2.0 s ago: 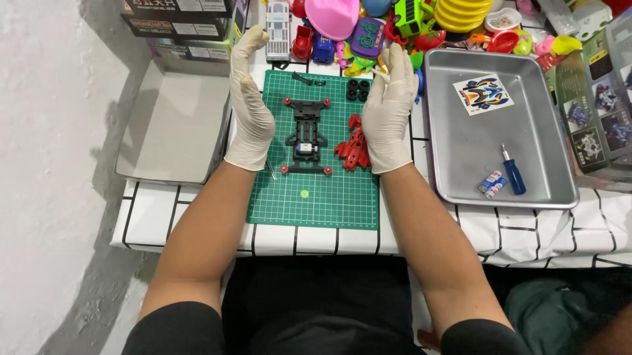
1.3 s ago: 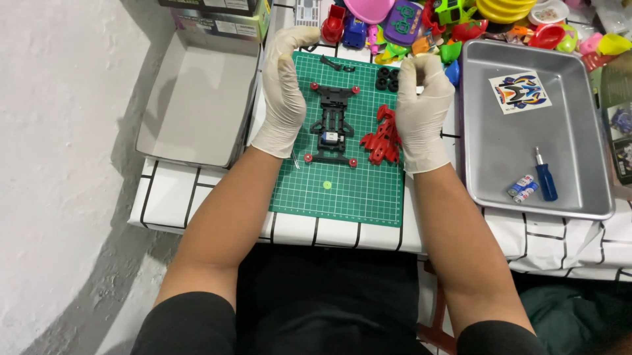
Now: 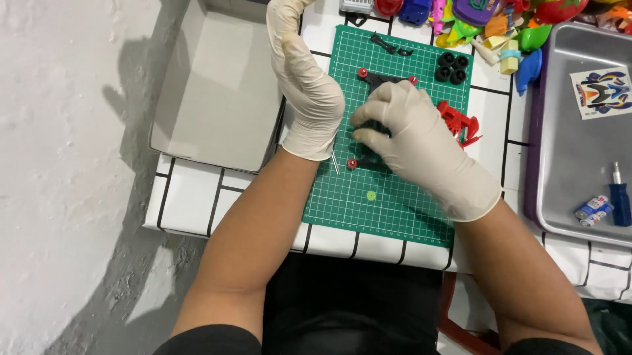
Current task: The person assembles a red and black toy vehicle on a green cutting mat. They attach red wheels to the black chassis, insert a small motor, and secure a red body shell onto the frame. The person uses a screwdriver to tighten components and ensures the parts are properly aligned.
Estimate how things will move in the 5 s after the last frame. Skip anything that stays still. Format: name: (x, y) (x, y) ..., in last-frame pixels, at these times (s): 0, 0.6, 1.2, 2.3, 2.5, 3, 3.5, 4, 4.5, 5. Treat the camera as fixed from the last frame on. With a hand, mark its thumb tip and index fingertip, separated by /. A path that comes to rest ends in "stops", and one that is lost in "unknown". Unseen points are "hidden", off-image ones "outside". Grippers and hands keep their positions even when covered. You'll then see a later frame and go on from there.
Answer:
thin metal axle: (336, 162) (332, 157) (334, 159) (373, 125) (431, 86) (435, 88) (430, 82) (429, 83) (436, 78) (503, 44)
left hand: (287, 41)/outside (286, 39)/outside (287, 36)/outside (331, 10)/outside (423, 52)/(430, 53) (434, 73)/(436, 84) (440, 61)/(442, 68) (441, 58)/(442, 58) (442, 62)/(444, 61) (441, 81)/(444, 72)
right hand: (353, 133)/(353, 125) (333, 172)/(337, 127) (337, 180)/(336, 128) (370, 155)/(375, 95) (417, 113)/(448, 47) (416, 108)/(454, 52) (424, 95)/(444, 83) (422, 94)/(438, 84) (434, 88)/(440, 78) (505, 58)/(510, 51)

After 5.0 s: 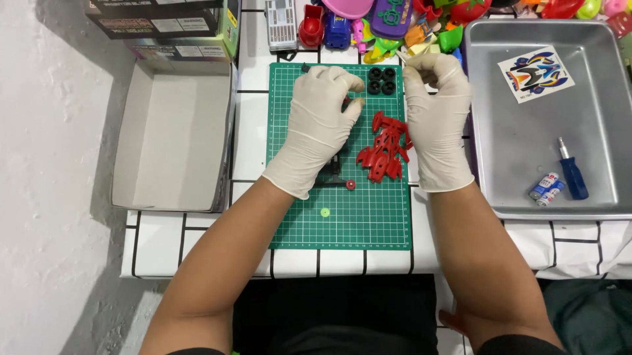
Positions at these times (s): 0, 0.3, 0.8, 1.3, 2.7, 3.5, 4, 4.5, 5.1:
thin metal axle: (403, 58) (405, 62) (407, 58) (358, 88) (349, 105) (351, 110) (349, 113) (350, 114) (342, 77)
black toy wheel: (374, 88) (377, 86) (376, 86) (328, 83) (327, 103) (330, 109) (336, 114) (337, 114) (326, 103)
left hand: (362, 98)/(363, 90) (373, 94)/(375, 80) (366, 90)/(370, 84) (333, 89)/(337, 61) (340, 101)/(337, 74) (345, 116)/(340, 86) (348, 120)/(344, 91) (349, 119)/(347, 94) (339, 103)/(333, 77)
right hand: (410, 69)/(411, 63) (409, 71)/(406, 68) (415, 70)/(409, 70) (371, 92)/(364, 90) (353, 104)/(352, 99) (351, 108)/(350, 105) (351, 110)/(350, 113) (351, 111)/(351, 115) (350, 100)/(357, 81)

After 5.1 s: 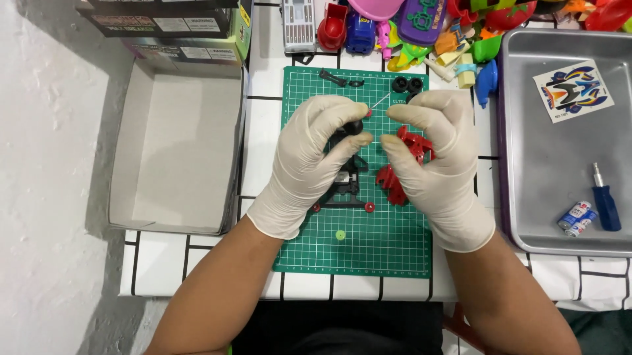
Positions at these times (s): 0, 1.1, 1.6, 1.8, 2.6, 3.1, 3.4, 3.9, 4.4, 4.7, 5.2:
black toy car chassis: (348, 169) (348, 169) (348, 169) (346, 163) (337, 147) (335, 131) (329, 128) (328, 130) (340, 126) (340, 123) (336, 123)
thin metal axle: (376, 104) hidden (416, 80) (414, 79) (411, 81) (420, 81) (423, 81) (417, 81) (365, 145) (363, 159) (362, 155)
black toy wheel: (353, 127) (373, 124) (413, 100) (412, 102) (415, 101) (423, 99) (426, 98) (418, 99) (380, 168) (378, 177) (373, 174)
left hand: (370, 131)/(367, 104) (366, 127)/(368, 98) (343, 134)/(359, 91) (336, 139)/(356, 95) (326, 116)/(338, 87) (314, 123)/(306, 85) (308, 124)/(290, 78) (327, 122)/(296, 82) (353, 161)/(345, 113) (352, 152)/(343, 108) (351, 151)/(341, 108)
right hand: (384, 129)/(392, 108) (372, 131)/(378, 117) (414, 102)/(421, 96) (414, 102)/(420, 97) (417, 100)/(422, 96) (423, 95)/(430, 92) (432, 102)/(437, 94) (424, 101)/(431, 92) (387, 170)/(378, 162) (386, 181)/(377, 177) (382, 174)/(370, 170)

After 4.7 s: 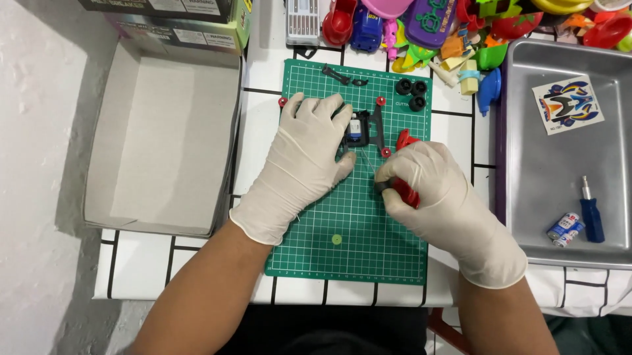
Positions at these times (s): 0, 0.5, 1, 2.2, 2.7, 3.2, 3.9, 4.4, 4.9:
black toy car chassis: (350, 127) (345, 128) (347, 126) (347, 132) (350, 136) (354, 147) (372, 158) stops
thin metal axle: (368, 166) (367, 160) (369, 151) (365, 143) (364, 148) stops
black toy wheel: (383, 184) (378, 181) (373, 168) (368, 160) (367, 165) (370, 166) stops
small light green gear: (337, 239) (337, 239) (337, 239) (337, 239) (337, 239) (337, 239) (350, 169) (361, 108) (360, 112)
left hand: (354, 156)/(348, 109) (353, 155)/(346, 110) (356, 151)/(348, 105) (353, 157)/(349, 110) (355, 163)/(349, 116) (362, 159)/(356, 111) (330, 238)/(333, 248) (349, 108)/(364, 105) (352, 114)/(361, 110)
right hand: (391, 189)/(383, 185) (387, 182)/(376, 177) (377, 167)/(375, 162) (373, 160)/(370, 148) (373, 165)/(371, 155) (376, 167)/(373, 157) stops

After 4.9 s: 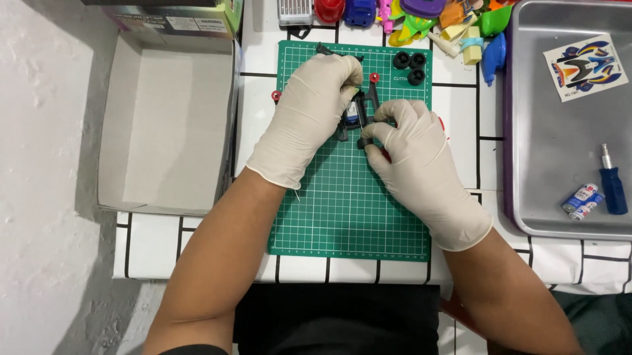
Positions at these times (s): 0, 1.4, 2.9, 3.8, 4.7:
black toy car chassis: (349, 112) (349, 112) (354, 109) (261, 102) (250, 57)
thin metal axle: (360, 125) (360, 122) (362, 122) (368, 78) (380, 56)
black toy wheel: (364, 143) (365, 143) (366, 140) (382, 96) (399, 73)
small light green gear: (354, 88) (354, 92) (351, 97) (347, 56) (352, 48)
left hand: (345, 91)/(354, 86) (344, 95)/(359, 87) (354, 105)/(342, 87) (364, 87)/(348, 40) (349, 61)/(327, 25)
right hand: (371, 143)/(366, 132) (371, 141)/(366, 134) (374, 138)/(369, 129) (395, 94)/(399, 90) (401, 78)/(417, 58)

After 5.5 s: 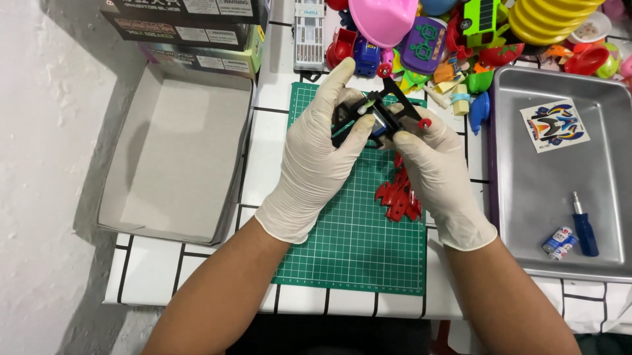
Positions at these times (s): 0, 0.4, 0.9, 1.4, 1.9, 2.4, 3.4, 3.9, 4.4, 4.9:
black toy car chassis: (363, 118) (383, 99) (377, 100) (358, 108) (342, 93) (340, 92) (347, 104) (350, 105) stops
thin metal axle: (385, 116) hidden hidden hidden (374, 105) (371, 117) (368, 139) (370, 142) stops
black toy wheel: (421, 124) (421, 124) (421, 124) (421, 124) (421, 128) (420, 131) (406, 124) (397, 131) stops
small light green gear: (369, 103) (414, 84) (413, 95) (391, 99) (376, 84) (377, 100) (377, 136) (378, 138) stops
left hand: (369, 116)/(348, 66) (395, 193)/(403, 163) (385, 134)/(387, 102) (382, 147)/(371, 131) (370, 124)/(357, 100) (355, 128)/(345, 82) (347, 96)/(377, 99) (349, 99)/(378, 101) (357, 99)/(380, 99) (367, 106)/(378, 106)
right hand: (398, 136)/(396, 115) (430, 119)/(431, 109) (416, 134)/(407, 115) (395, 139)/(388, 120) (412, 133)/(398, 113) (414, 133)/(411, 121) (413, 124)/(408, 105) (406, 132)/(397, 110) (404, 133)/(394, 114) (398, 135)/(392, 117)

